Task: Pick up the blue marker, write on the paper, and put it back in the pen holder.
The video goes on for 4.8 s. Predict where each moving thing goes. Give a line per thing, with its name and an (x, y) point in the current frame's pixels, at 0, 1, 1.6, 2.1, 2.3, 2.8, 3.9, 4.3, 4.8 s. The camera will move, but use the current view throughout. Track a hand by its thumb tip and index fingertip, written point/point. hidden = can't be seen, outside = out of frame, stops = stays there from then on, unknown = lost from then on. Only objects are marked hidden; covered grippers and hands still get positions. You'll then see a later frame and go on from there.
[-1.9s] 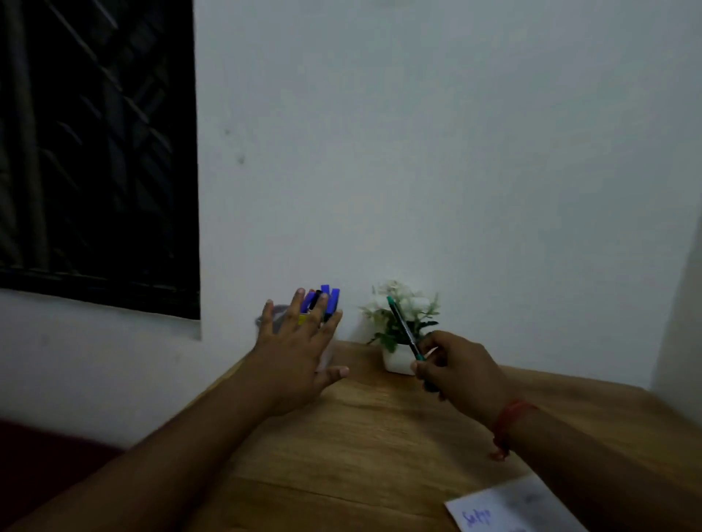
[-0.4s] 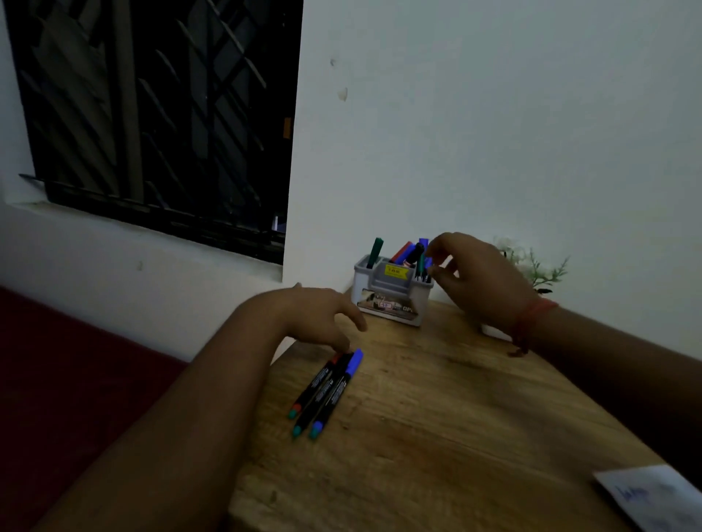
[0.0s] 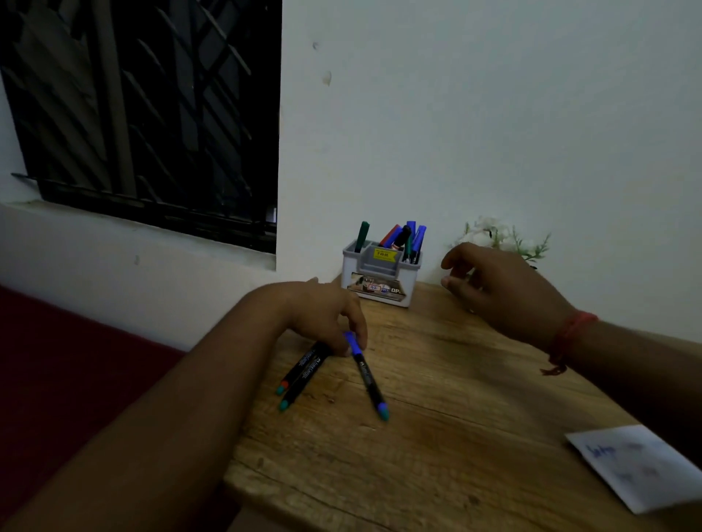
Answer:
blue marker: (367, 376) (594, 358) (680, 395) (680, 399) (689, 406) outside outside stops
blue marker cap: (353, 343) (547, 339) (637, 375) (625, 380) (632, 387) (602, 392) (612, 402) stops
left hand: (351, 352)/(368, 348) (548, 346)/(559, 335) (629, 375)/(637, 367) (620, 380)/(631, 374) (626, 387)/(640, 385) (611, 399)/(600, 384) (660, 423)/(632, 348) stops
right hand: (446, 278)/(442, 265) (584, 359)/(570, 345) (663, 389)/(655, 378) (657, 390)/(668, 395) (668, 395)/(682, 404) outside outside outside outside

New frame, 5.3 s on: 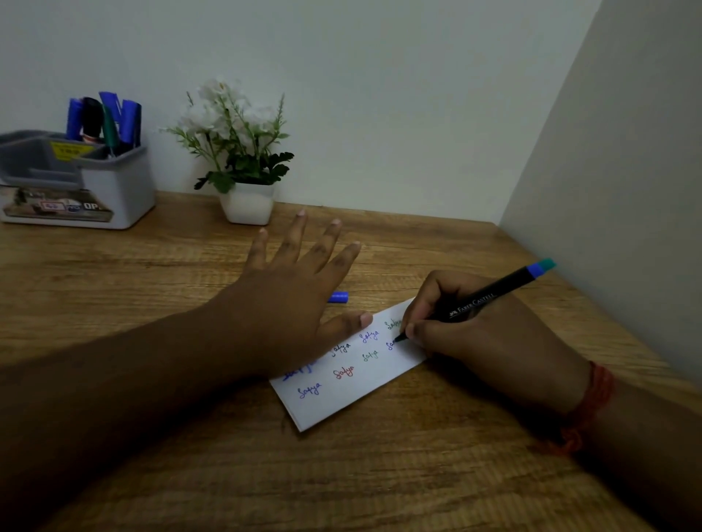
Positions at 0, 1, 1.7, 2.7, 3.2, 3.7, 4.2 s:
blue marker: (477, 299) (484, 297) (497, 285) (477, 290) (482, 289) (466, 295) (471, 273)
blue marker cap: (338, 297) (338, 297) (338, 297) (340, 281) (360, 274) (380, 286) (403, 272)
left hand: (368, 313)/(359, 234) (369, 313)/(360, 235) (371, 304)/(364, 230) (338, 278)/(345, 276) (357, 269)/(356, 270) (376, 280)/(374, 279) (402, 265)/(403, 269)
right hand: (409, 328)/(412, 329) (418, 332)/(420, 332) (432, 308)/(434, 312) (421, 289)/(409, 274) (429, 288)/(416, 269) (412, 299)/(424, 285) (424, 271)/(423, 272)

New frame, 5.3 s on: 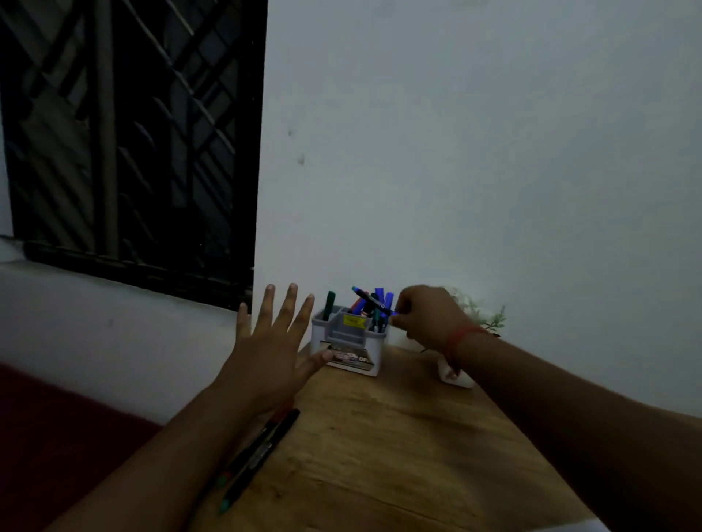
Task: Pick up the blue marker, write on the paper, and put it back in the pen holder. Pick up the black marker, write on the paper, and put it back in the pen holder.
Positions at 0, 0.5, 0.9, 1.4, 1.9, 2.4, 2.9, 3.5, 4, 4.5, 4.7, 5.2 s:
blue marker: (377, 304) (341, 304) (336, 302) (336, 302) (336, 302) (336, 302) (336, 302) (336, 302) (336, 302) (336, 302) (336, 302) hidden
black marker: (260, 461) (260, 461) (260, 461) (260, 461) (330, 469) (423, 411) (636, 462) (694, 479) outside outside outside outside
black marker cap: (286, 423) (286, 423) (286, 423) (286, 423) (316, 428) (385, 406) (575, 456) (639, 465) (595, 441) (644, 492) (659, 498) (659, 498)
left hand: (330, 349)/(309, 294) (310, 364)/(296, 308) (307, 381)/(299, 315) (281, 420)/(304, 418) (314, 440)/(333, 433) (384, 414)/(393, 402) (567, 459)/(561, 440) (617, 462)/(609, 455) (576, 449)/(575, 440) (608, 478)/(592, 457) (636, 471)/(609, 432) (665, 515)/(640, 434)
right hand: (391, 319)/(400, 318) (356, 290)/(351, 290) (355, 283)/(347, 263) (374, 317)/(372, 305) (393, 338)/(391, 321) (423, 438)/(409, 409) (587, 455)/(575, 445) (644, 469)/(647, 469) outside (697, 459)/outside (693, 464)/(683, 457) outside

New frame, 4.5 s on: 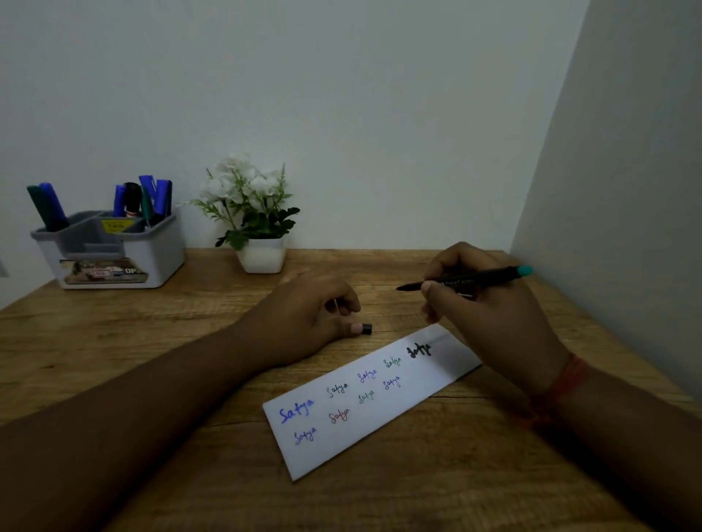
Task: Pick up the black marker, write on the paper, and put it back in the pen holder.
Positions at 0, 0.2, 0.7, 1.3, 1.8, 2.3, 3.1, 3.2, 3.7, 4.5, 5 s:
black marker: (466, 280) (466, 281) (476, 342) (486, 353) (488, 347) (487, 346) (487, 343) (491, 344) (489, 340) (519, 317) (490, 326)
left hand: (366, 322)/(360, 307) (377, 310)/(374, 279) (397, 341)/(396, 274) (398, 354)/(397, 277) (399, 353)/(398, 277) (399, 353)/(397, 277) (398, 354)/(397, 278) (399, 354)/(398, 277) (400, 354)/(399, 277) (367, 333)/(373, 270) (365, 320)/(378, 317)
right hand: (428, 283)/(431, 283) (426, 288)/(417, 284) (420, 367)/(414, 359) (417, 382)/(420, 377) (418, 380)/(422, 377) (418, 377)/(423, 375) (421, 374)/(425, 373) (424, 377)/(427, 376) (424, 372)/(428, 370) (441, 320)/(448, 312) (434, 325)/(423, 315)

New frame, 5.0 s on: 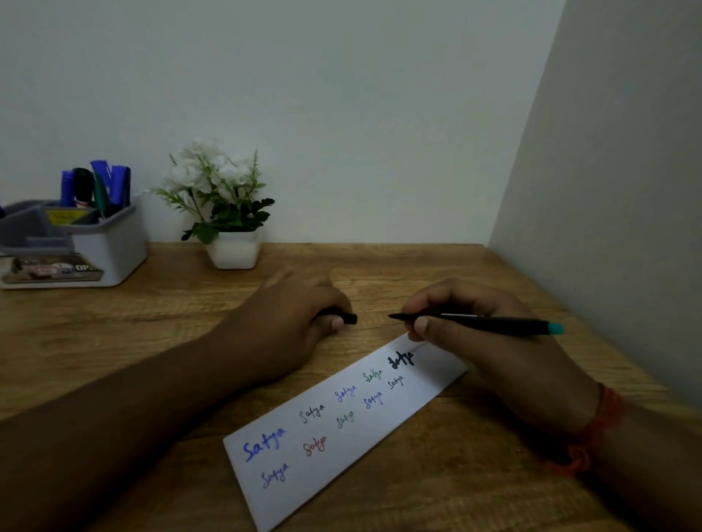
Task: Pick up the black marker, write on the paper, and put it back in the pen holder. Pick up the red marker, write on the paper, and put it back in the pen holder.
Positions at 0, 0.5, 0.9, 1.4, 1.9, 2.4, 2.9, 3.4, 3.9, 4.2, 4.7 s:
black marker: (477, 322) (476, 323) (460, 322) (447, 322) (481, 261) (229, 245) outside outside outside outside hidden
red marker: hidden hidden hidden hidden outside outside outside outside outside outside (147, 336)
black marker cap: (343, 317) (368, 317) (374, 319) (385, 321) (423, 308) hidden hidden hidden hidden hidden hidden
left hand: (345, 318)/(358, 314) (369, 315)/(377, 314) (370, 318)/(380, 313) (376, 315)/(387, 317) (378, 286)/(371, 234) (107, 243)/(86, 149) outside outside outside outside (117, 228)/(150, 256)
right hand: (418, 322)/(406, 312) (413, 326)/(411, 316) (429, 320)/(403, 315) (411, 325)/(418, 326) (473, 242)/(448, 255) (248, 278)/(248, 271) (24, 136)/(34, 140) (14, 148)/outside (54, 175)/(36, 154) (67, 226)/(54, 201) (135, 346)/(74, 254)

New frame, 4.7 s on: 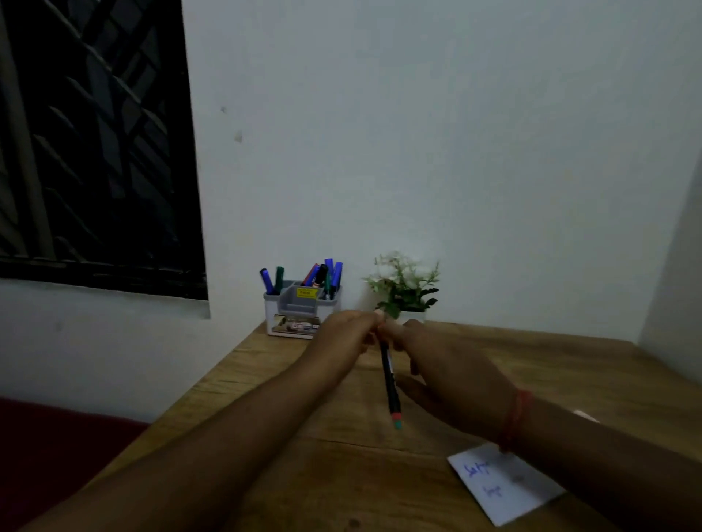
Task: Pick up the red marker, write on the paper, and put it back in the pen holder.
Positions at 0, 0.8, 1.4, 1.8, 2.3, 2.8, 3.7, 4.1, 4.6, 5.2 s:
red marker: (389, 378) (578, 381) (619, 365) (621, 363) (656, 408) (653, 418) (653, 414) (652, 415) (659, 410) (668, 402)
red marker cap: hidden (527, 379) (501, 387) (501, 390) hidden hidden hidden hidden hidden hidden
left hand: (380, 310)/(390, 328) (529, 379)/(536, 384) (506, 394)/(508, 383) (528, 379)/(514, 338) (558, 421)/(546, 355) (554, 422)/(542, 360) stops
right hand: (391, 383)/(373, 325) (542, 376)/(555, 379) (579, 364)/(589, 365) (578, 362)/(571, 360) (597, 425)/(595, 423) (595, 434)/(594, 435) (595, 433)/(597, 435) (595, 432)/(597, 434) (602, 429)/(603, 432) (606, 414)/(608, 419)

